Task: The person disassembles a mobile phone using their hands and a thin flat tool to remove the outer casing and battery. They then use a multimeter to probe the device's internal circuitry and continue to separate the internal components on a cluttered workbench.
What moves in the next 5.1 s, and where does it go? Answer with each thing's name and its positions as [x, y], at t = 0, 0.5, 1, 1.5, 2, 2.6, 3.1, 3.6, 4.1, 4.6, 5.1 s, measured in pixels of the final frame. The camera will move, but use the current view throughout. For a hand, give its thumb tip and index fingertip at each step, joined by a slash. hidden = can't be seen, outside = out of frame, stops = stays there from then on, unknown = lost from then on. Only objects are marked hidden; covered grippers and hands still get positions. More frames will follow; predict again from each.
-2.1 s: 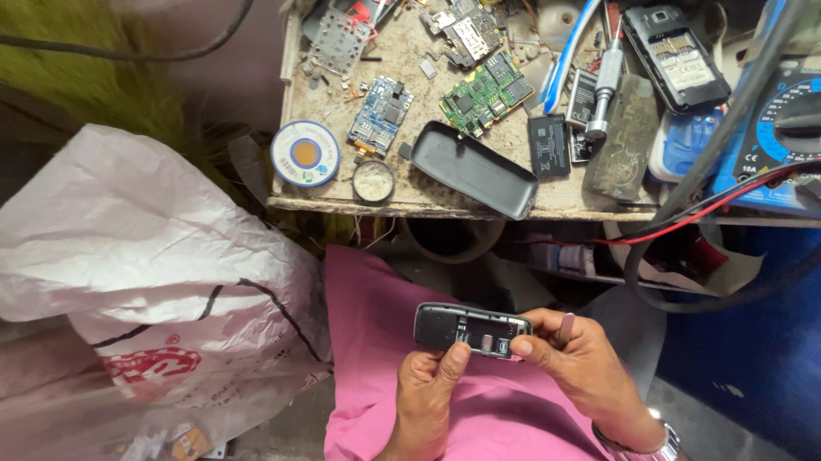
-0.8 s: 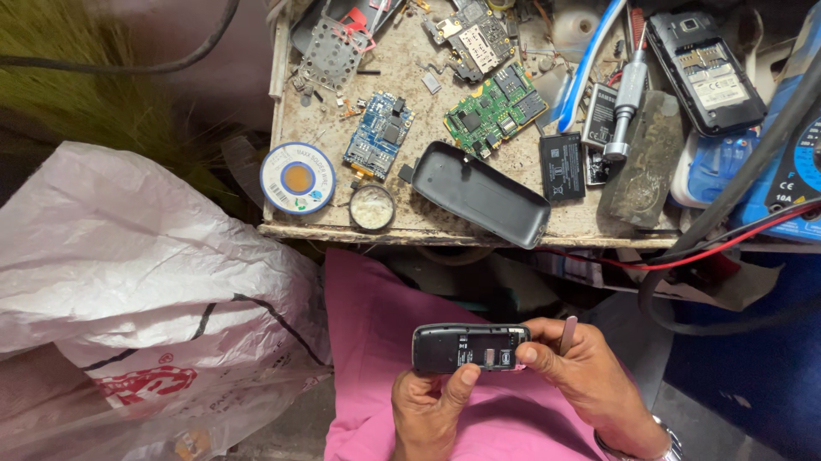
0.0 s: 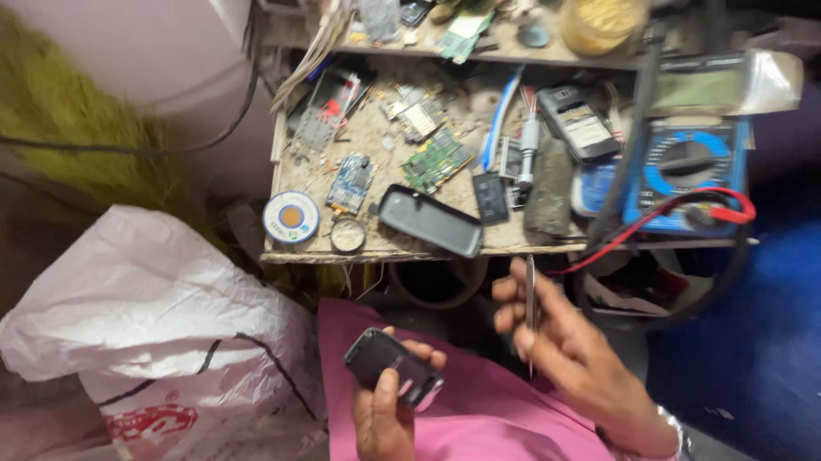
black mobile phone: [394, 368] [385, 384] [403, 358] [432, 360] [502, 373] [433, 333] [396, 333] [395, 350] [393, 344] [401, 339] [629, 415]
metal tweezers: [530, 311] [465, 170] [462, 183] stops
blue multimeter with leads: [690, 143] [690, 143] [634, 101] [760, 203] [765, 339] [504, 324] [462, 317] [451, 313] [456, 313] [471, 311] outside
left hand: [387, 371]/[387, 332] [392, 392]/[387, 351] [411, 364]/[411, 332] [470, 375]/[462, 348] [541, 401]/[541, 372] [494, 350]/[479, 307] [456, 327]/[427, 297] [459, 337]/[432, 322] [458, 332]/[435, 316] [466, 329]/[436, 301] outside/[637, 433]
right hand: [522, 333]/[514, 270] [487, 205]/[493, 177] [672, 156]/[693, 126] outside outside [564, 372]/[569, 322] [511, 381]/[491, 351] [485, 353]/[497, 348] [494, 358]/[505, 347] [512, 353]/[541, 329] outside/[795, 331]

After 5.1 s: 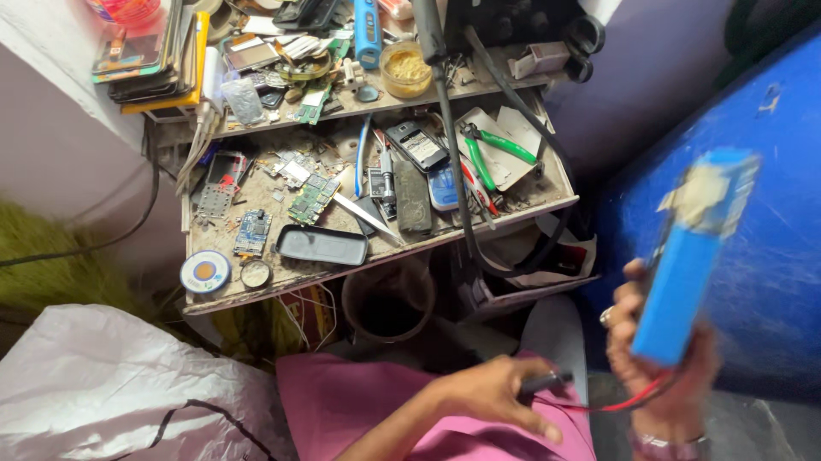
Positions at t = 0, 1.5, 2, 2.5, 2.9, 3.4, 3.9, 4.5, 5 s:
black mobile phone: [544, 382] [551, 350] [639, 283] [464, 352] [367, 354] [336, 369] [353, 380] [354, 380] [341, 357]
blue multimeter with leads: [686, 256] [566, 251] [565, 253] hidden hidden hidden hidden hidden hidden
thin flat metal pry tool: [478, 201] [478, 201] [478, 201] [478, 201] [478, 201] [492, 211] [490, 214] [490, 214] [489, 195]
left hand: [548, 440]/[558, 397] [566, 377]/[564, 365] [634, 302]/[642, 257] [464, 371]/[479, 338] [381, 349]/[378, 323] [306, 351]/[344, 324] [327, 362]/[361, 342] [331, 363]/[361, 340] [314, 346]/[335, 313]
right hand: [696, 320]/[634, 278] [588, 257]/[597, 251] [658, 280]/[654, 269] [606, 175]/[599, 173] [594, 219]/[598, 213] [494, 230]/[511, 228] [556, 296]/[561, 296] [585, 241]/[592, 240] [488, 214]/[502, 205]

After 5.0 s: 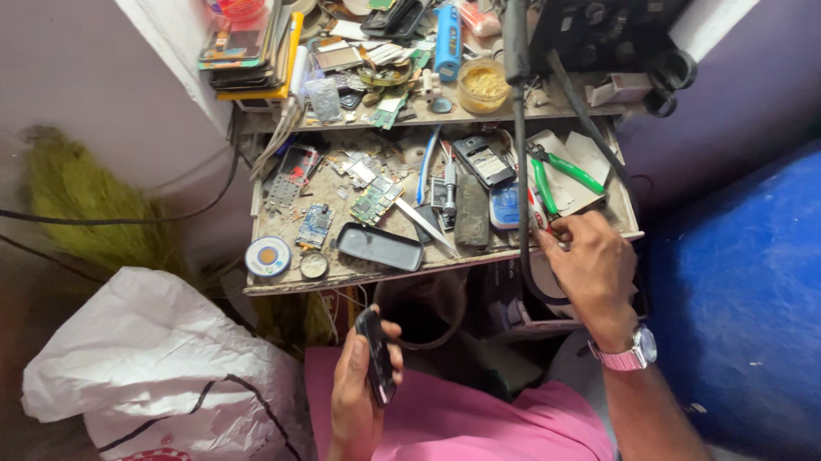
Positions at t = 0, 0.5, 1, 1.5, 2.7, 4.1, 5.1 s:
black mobile phone: [377, 356] [359, 316] [355, 307] [365, 297] [366, 281] stops
thin flat metal pry tool: [539, 215] [543, 212] [562, 201] [542, 149] [466, 239] [466, 254] [468, 244]
left hand: [354, 341]/[375, 313] [336, 304]/[367, 280] [345, 293]/[362, 271] [351, 282]/[338, 250] [391, 284]/[347, 245] [384, 292]/[348, 251] [389, 286]/[353, 248]
right hand: [540, 234]/[555, 227] [547, 238]/[554, 222] [589, 231]/[578, 213] [529, 223]/[518, 222] [401, 251]/[402, 251] [392, 265]/[395, 264] [402, 261]/[400, 264]

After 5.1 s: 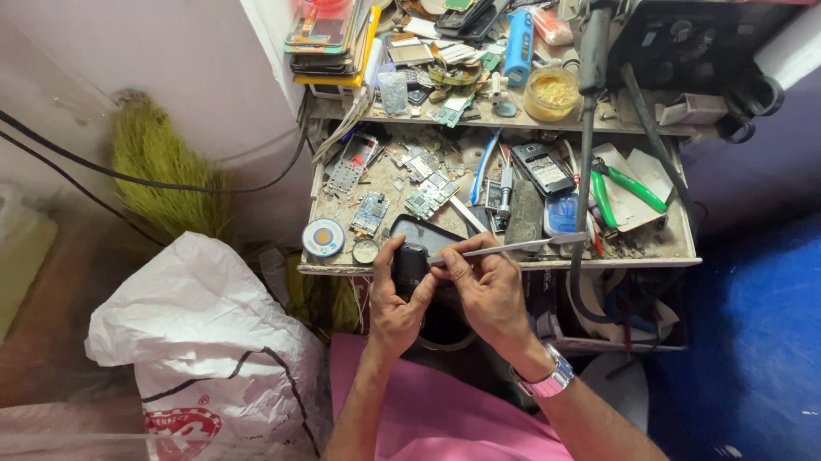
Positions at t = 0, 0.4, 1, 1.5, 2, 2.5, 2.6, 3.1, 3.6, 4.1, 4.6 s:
thin flat metal pry tool: [511, 247] [509, 268] [516, 270] [510, 295] [507, 306] [498, 284] [505, 295] [511, 307] [521, 332] [517, 358] [496, 373]
left hand: [433, 278]/[402, 236] [434, 278]/[401, 239] [430, 278]/[397, 238] [414, 269]/[396, 239] [417, 268]/[395, 239] [423, 267]/[396, 239] [419, 263]/[395, 236] [419, 260]/[397, 237] [418, 257]/[392, 234] [418, 256]/[390, 236] [410, 254]/[385, 238]
right hand: [451, 254]/[447, 257] [445, 261]/[449, 262] [457, 264]/[454, 262] [450, 292]/[445, 293] [442, 295]/[446, 293] [453, 291]/[449, 293] [451, 302]/[447, 303] [455, 312]/[453, 314] [461, 325]/[459, 323] [453, 330]/[460, 326] [450, 340]/[459, 331]

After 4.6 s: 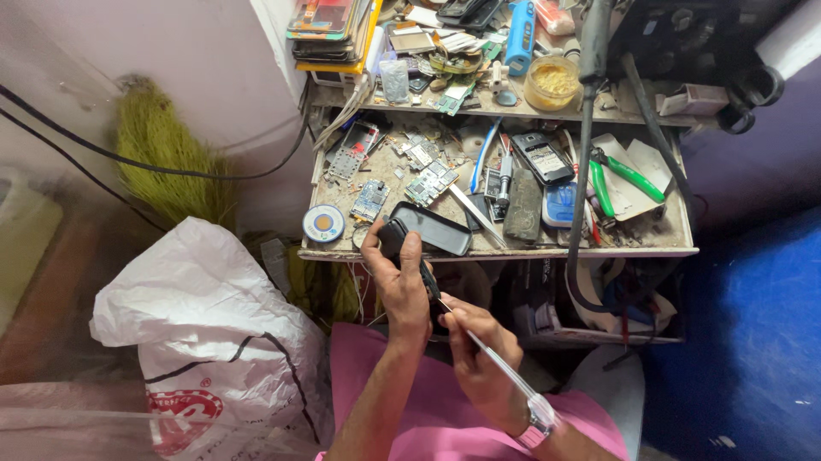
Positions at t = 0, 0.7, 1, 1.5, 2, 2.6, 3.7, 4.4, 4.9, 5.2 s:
black mobile phone: [407, 260] [410, 267] [413, 269] [410, 270] [409, 266] [420, 277] [407, 280] [445, 295] [441, 303] [446, 298]
phone front cover with keypad: hidden hidden hidden hidden hidden [444, 263] [467, 188] [460, 190] stops
thin flat metal pry tool: [494, 357] [522, 348] [502, 360] [531, 336] [531, 337] [543, 334] [493, 242] [533, 349] [529, 357] [532, 357]
left hand: [411, 239]/[387, 224] [393, 242]/[369, 230] [391, 244]/[375, 235] [384, 247]/[379, 241] [392, 245]/[372, 223] [410, 266]/[407, 222] [372, 255]/[401, 225] [439, 299]/[416, 257] [439, 310]/[416, 275] [449, 345]/[439, 338]
right hand: [449, 324]/[458, 315] [460, 308]/[467, 301] [459, 314]/[473, 313] [467, 307]/[467, 302] [487, 293]/[478, 275] [480, 289]/[458, 292] [479, 200]/[494, 176] [465, 316]/[450, 309] [460, 322]/[445, 311] [467, 321]/[450, 307]

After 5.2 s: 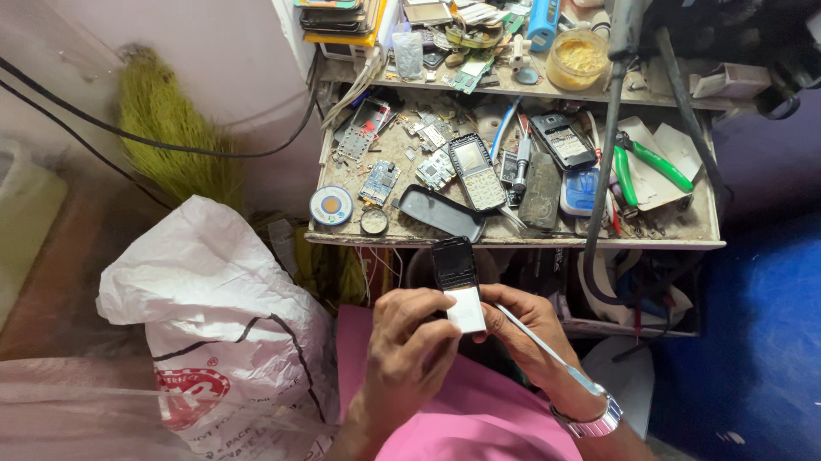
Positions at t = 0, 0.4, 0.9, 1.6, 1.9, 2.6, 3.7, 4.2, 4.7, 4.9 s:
black mobile phone: [459, 286] [460, 289] [455, 291] [452, 294] [453, 294] [451, 301] [440, 272] [439, 262] stops
thin flat metal pry tool: [546, 348] [547, 350] [547, 354] [549, 335] [544, 325] [545, 317] [577, 311] [569, 328] [564, 333] [563, 336]
left hand: [462, 334]/[452, 328] [463, 344]/[458, 333] [451, 321]/[443, 313] [443, 312]/[446, 321] [441, 310]/[448, 322] [448, 316]/[457, 312] [440, 283]/[445, 292] [443, 272]/[451, 275] stops
right hand: [480, 309]/[462, 294] [481, 314]/[463, 297] [477, 317]/[462, 302] [475, 313]/[460, 311] [476, 306]/[463, 307] [476, 313]/[471, 307] [527, 285]/[506, 262] [500, 311]/[492, 294] [494, 313]/[486, 293] [492, 312]/[487, 293]

